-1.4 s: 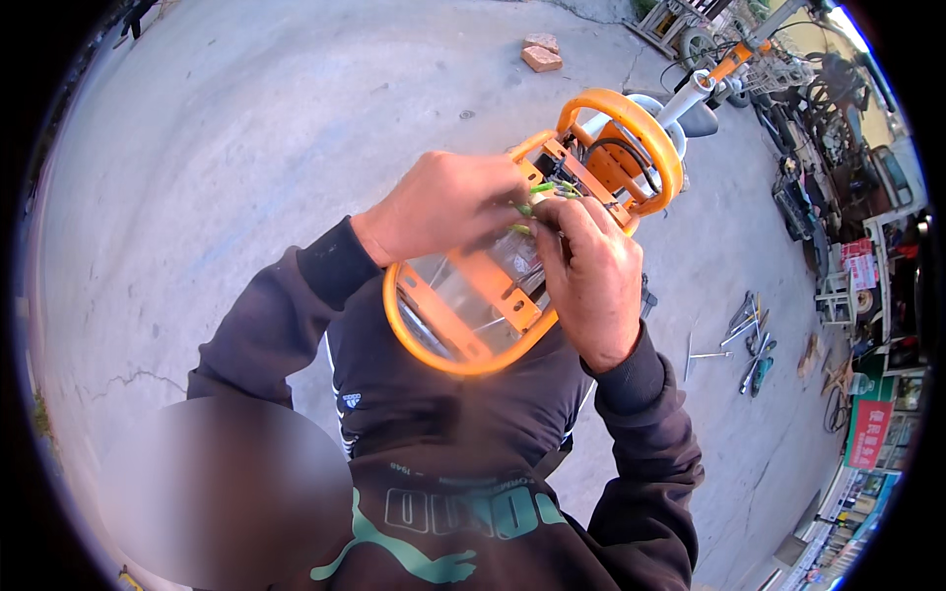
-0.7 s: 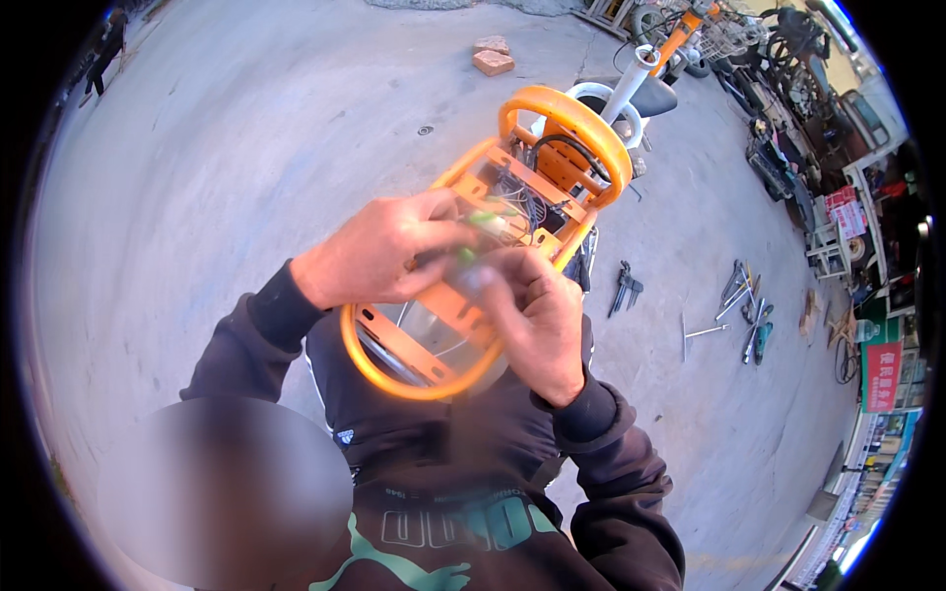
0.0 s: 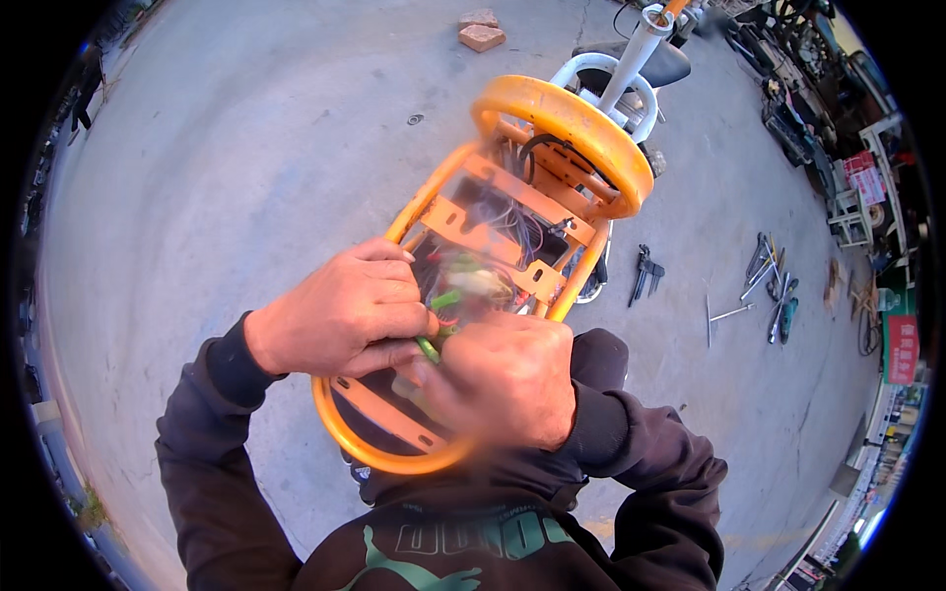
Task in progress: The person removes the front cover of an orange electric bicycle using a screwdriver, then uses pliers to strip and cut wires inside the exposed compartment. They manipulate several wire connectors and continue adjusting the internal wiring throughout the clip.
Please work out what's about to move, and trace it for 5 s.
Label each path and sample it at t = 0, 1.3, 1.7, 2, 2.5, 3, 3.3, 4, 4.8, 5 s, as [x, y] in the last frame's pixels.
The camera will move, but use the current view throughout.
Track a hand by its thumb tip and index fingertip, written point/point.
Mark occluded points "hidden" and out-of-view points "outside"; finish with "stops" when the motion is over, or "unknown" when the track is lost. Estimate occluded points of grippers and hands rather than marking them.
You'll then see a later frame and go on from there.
wire harness with cream plastic connector: [473, 278] hidden [459, 273] [495, 257] [474, 231] [453, 258] [467, 243] hidden hidden hidden
left hand: [409, 353]/[415, 332] [477, 301]/[483, 272] [421, 350]/[410, 339] [429, 357]/[416, 349] [434, 370]/[427, 361] [445, 285]/[451, 240] [437, 262]/[454, 222] [438, 279]/[447, 247] [426, 297]/[440, 267] [422, 300]/[444, 273]
right hand: [428, 360]/[465, 370] [487, 370]/[483, 355] [475, 292]/[485, 254] [501, 270]/[491, 257] [491, 228]/[483, 225] [483, 265]/[466, 215] [475, 269]/[469, 219] [459, 278]/[470, 274] [459, 307]/[469, 288] [461, 318]/[465, 295]

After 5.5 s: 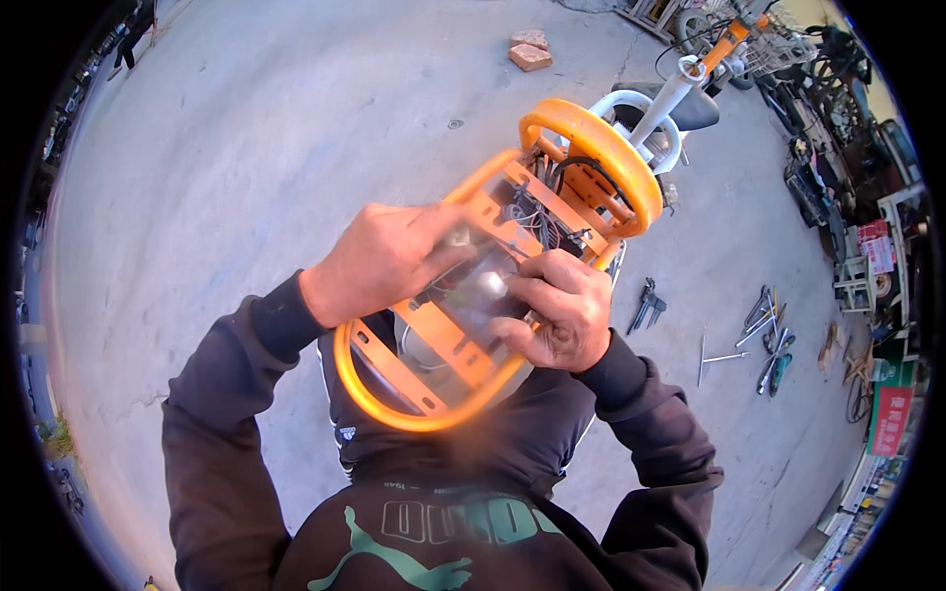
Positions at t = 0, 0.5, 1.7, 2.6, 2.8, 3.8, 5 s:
wire harness with cream plastic connector: [460, 236] [459, 193] hidden hidden hidden [443, 213] [476, 202]
left hand: [457, 255]/[463, 226] [469, 192]/[465, 186] [460, 255]/[456, 243] [411, 245]/[417, 240] [401, 256]/[407, 249] [439, 228]/[464, 194] [471, 206]/[484, 194]
right hand: [495, 324]/[508, 292] [511, 289]/[519, 288] [511, 296]/[519, 304] [511, 295]/[519, 309] [504, 295]/[516, 312] [470, 249]/[474, 238] [475, 243]/[486, 236]

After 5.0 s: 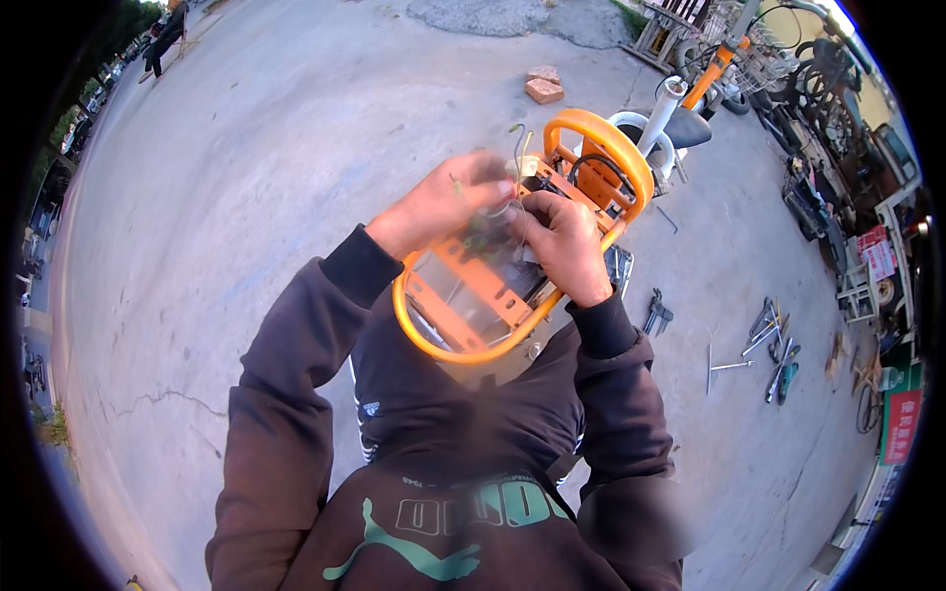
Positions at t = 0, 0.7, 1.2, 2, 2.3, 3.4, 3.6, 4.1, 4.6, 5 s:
wire harness with cream plastic connector: [510, 186] [549, 169] [543, 165] [541, 183] [504, 185] [491, 152] [556, 153] [619, 196] [615, 218] [606, 238]
red electrical tape: hidden [519, 185] [517, 181] [521, 194] hidden hidden hidden hidden [581, 236] [569, 245]
left hand: [507, 186]/[515, 182] [517, 219]/[519, 200] [514, 207]/[526, 183] [429, 225]/[421, 237] [504, 224]/[492, 197] [507, 158]/[521, 181] [537, 164]/[560, 163] [586, 214]/[608, 179] [519, 288]/[570, 296] [579, 269]/[556, 262]
right hand: [509, 216]/[516, 215] [520, 208]/[527, 188] [520, 209]/[528, 196] [526, 217]/[520, 211] [517, 218]/[515, 210] [569, 203]/[569, 190] [577, 195]/[574, 183] [620, 199]/[605, 175] [633, 215]/[610, 201] [622, 239]/[607, 216]

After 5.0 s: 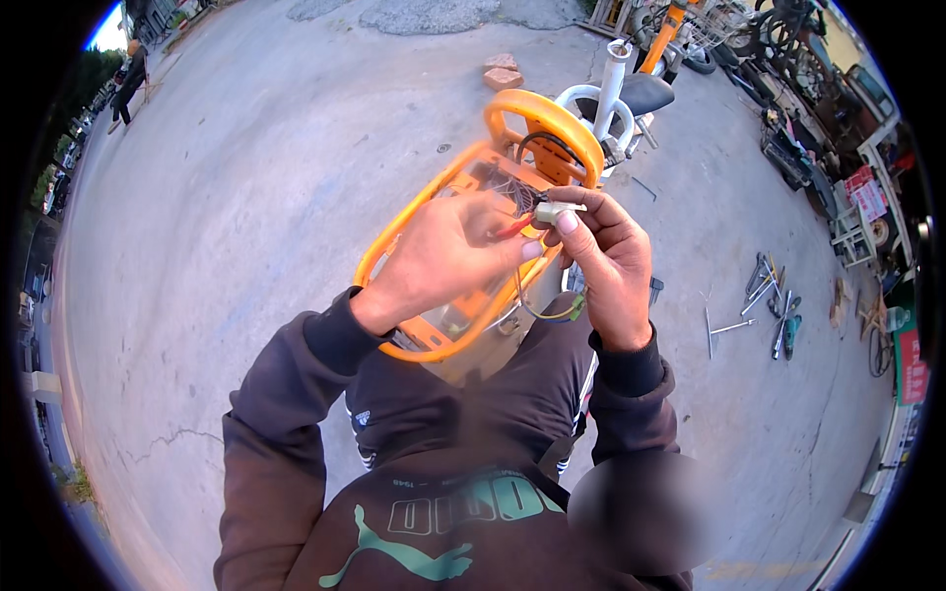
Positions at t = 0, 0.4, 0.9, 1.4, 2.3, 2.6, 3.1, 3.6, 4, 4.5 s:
wire harness with cream plastic connector: [554, 213] [568, 212] [572, 224] [576, 235] [567, 234] [565, 221] [563, 199] [573, 220] [581, 237] [553, 243]
red electrical tape: [516, 226] [536, 232] [545, 238] [547, 252] [548, 229] [543, 226] [535, 223] [541, 252] [552, 255] [540, 251]
left hand: [531, 249]/[507, 246] [526, 263]/[535, 232] [536, 258]/[538, 245] [534, 259]/[535, 240] [531, 253]/[527, 253] [526, 262]/[522, 257] [514, 224]/[515, 226] [531, 266]/[522, 264] [537, 233]/[531, 239] [521, 227]/[523, 231]
right hand: [570, 210]/[553, 189] [586, 211]/[561, 200] [533, 246]/[551, 254] [551, 268]/[561, 271] [578, 214]/[573, 201] [571, 245]/[573, 237] [552, 266]/[547, 238] [556, 218]/[552, 215] [586, 300]/[578, 285] [576, 288]/[570, 268]

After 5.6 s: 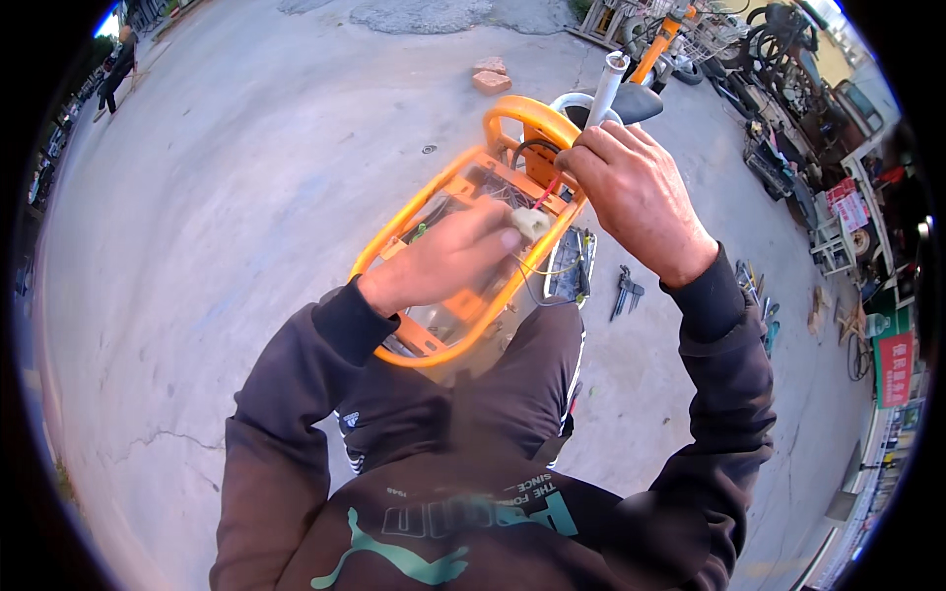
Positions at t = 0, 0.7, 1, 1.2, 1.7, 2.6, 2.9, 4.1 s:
wire harness with cream plastic connector: [529, 223] [521, 187] [506, 180] [511, 185] [521, 180] [560, 251] [566, 254] [539, 213]
red electrical tape: [550, 189] [525, 224] [534, 236] [531, 234] [519, 232] [621, 234] [631, 317] hidden
left hand: [524, 241]/[532, 222] [535, 227]/[548, 217] [521, 212]/[540, 213] [526, 218]/[546, 216] [511, 219]/[535, 204] [505, 256]/[521, 243] [511, 254]/[522, 255] [510, 231]/[511, 235]
right hand: [580, 179]/[569, 160] [583, 204]/[566, 207] [576, 232]/[560, 231] [550, 233]/[543, 224] [527, 238]/[529, 231] [637, 232]/[620, 212] [640, 259]/[651, 245] [525, 243]/[519, 237]

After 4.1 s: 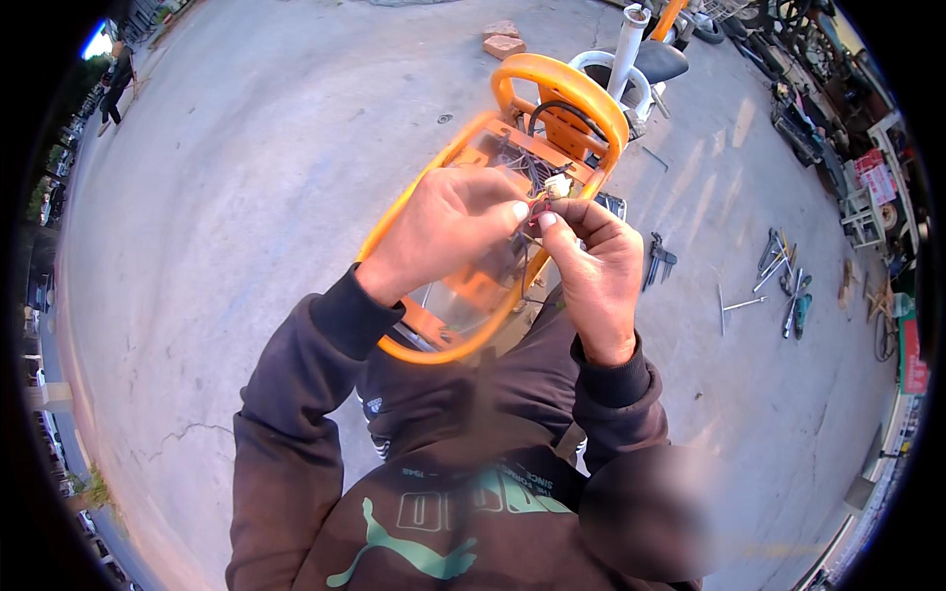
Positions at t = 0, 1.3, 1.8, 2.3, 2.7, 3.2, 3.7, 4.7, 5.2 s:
wire harness with cream plastic connector: [557, 186] [498, 134] [489, 131] [452, 118] [462, 121] [446, 133] [513, 202] [448, 230] [421, 204]
left hand: [524, 208]/[527, 212] [497, 158]/[516, 166] [497, 157]/[516, 159] [461, 141]/[487, 138] [474, 148]/[500, 145] [457, 148]/[486, 141] [528, 228]/[538, 218] [493, 233]/[446, 265] [448, 182]/[444, 236]
right hand: [544, 220]/[537, 213] [518, 238]/[520, 215] [553, 229]/[534, 247] [581, 258]/[596, 203] [620, 161]/[579, 159] [618, 153]/[595, 147] [593, 160]/[578, 193] [556, 219]/[500, 243] [590, 212]/[554, 231]

